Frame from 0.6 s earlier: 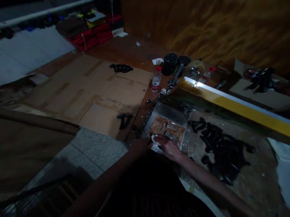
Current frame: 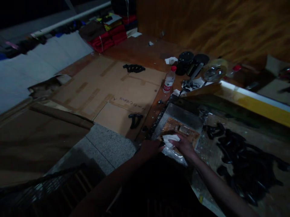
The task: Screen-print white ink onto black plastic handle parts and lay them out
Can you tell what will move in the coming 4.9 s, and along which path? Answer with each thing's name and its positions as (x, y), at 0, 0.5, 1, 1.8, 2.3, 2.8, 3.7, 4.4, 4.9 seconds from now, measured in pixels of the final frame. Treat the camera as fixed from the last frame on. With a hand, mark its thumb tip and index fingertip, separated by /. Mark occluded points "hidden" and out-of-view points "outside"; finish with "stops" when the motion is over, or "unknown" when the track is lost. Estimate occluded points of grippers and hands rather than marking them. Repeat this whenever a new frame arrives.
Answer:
white wiping tissue: (170, 140) (163, 132) (168, 137) hidden hidden hidden (192, 142) (187, 140) hidden
clear bottle with red cap: (169, 81) (169, 81) (169, 81) (169, 81) (162, 97) (153, 117) (174, 130) (161, 111) (166, 96)
right hand: (170, 139)/(170, 137) (165, 131)/(164, 131) (168, 136)/(169, 137) unknown

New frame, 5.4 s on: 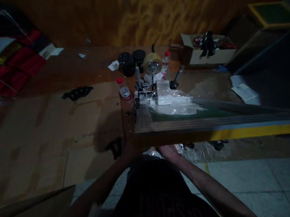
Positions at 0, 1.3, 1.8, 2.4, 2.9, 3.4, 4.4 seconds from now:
aluminium screen-printing frame: (190, 115) (190, 115) (190, 115) (190, 115) (190, 115) (177, 139) (166, 133)
small ink squeegee: (163, 92) (163, 92) (163, 92) (163, 92) (163, 92) (163, 92) (160, 135)
black plastic handle: hidden hidden hidden (213, 112) (162, 134) hidden hidden

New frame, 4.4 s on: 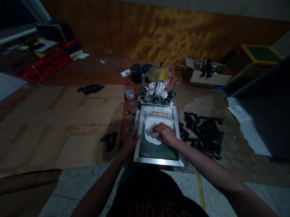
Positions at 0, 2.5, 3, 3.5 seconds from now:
aluminium screen-printing frame: (159, 134) (177, 114) (158, 134) (159, 134)
small ink squeegee: (152, 130) (158, 97) (154, 116) (153, 129)
left hand: (140, 135)/(139, 129) (133, 100)/(140, 105) (140, 134)/(138, 128) (140, 134)/(138, 130)
right hand: (159, 136)/(155, 134) (161, 137)/(156, 133) (156, 118)/(155, 112) (159, 136)/(155, 136)

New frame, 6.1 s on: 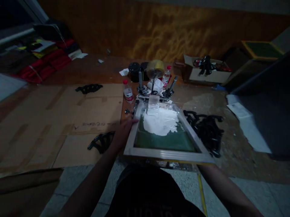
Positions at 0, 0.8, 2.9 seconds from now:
aluminium screen-printing frame: (163, 130) (157, 132) (155, 103)
small ink squeegee: (153, 105) (153, 133) (157, 91)
bunch of black plastic handles: (103, 141) (103, 141) (92, 134)
left hand: (132, 119)/(137, 121) (137, 133)/(137, 128) (91, 139)/(90, 142)

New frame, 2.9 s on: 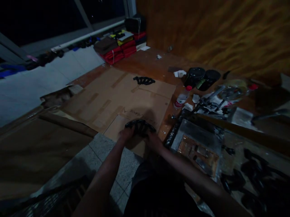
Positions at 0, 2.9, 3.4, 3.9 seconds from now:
aluminium screen-printing frame: (249, 136) (249, 136) (249, 136) (226, 173)
bunch of black plastic handles: (140, 127) (139, 90) stops
black plastic handle: hidden outside (213, 166) hidden
right hand: (145, 140)/(146, 134) (278, 206)/(285, 209) (211, 167)/(202, 159) (259, 167)/(252, 158)

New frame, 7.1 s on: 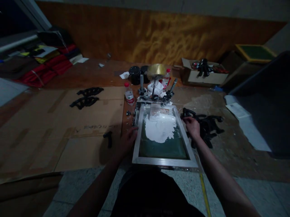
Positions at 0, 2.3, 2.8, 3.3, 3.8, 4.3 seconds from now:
aluminium screen-printing frame: (162, 134) (172, 103) (172, 103) (160, 134) stops
small ink squeegee: (155, 112) (155, 112) (155, 112) (155, 112) (155, 136) (154, 132)
black plastic handle: hidden (180, 139) (154, 133) hidden hidden hidden
left hand: (135, 128)/(138, 127) (108, 140)/(106, 144) (119, 118)/(119, 122) (137, 131)/(138, 128) (140, 135)/(138, 130) (140, 135)/(138, 129)
right hand: (179, 122)/(176, 121) (182, 140)/(178, 138) (158, 135)/(155, 131) (182, 118)/(178, 115) (162, 139)/(156, 138) (158, 137)/(152, 133)

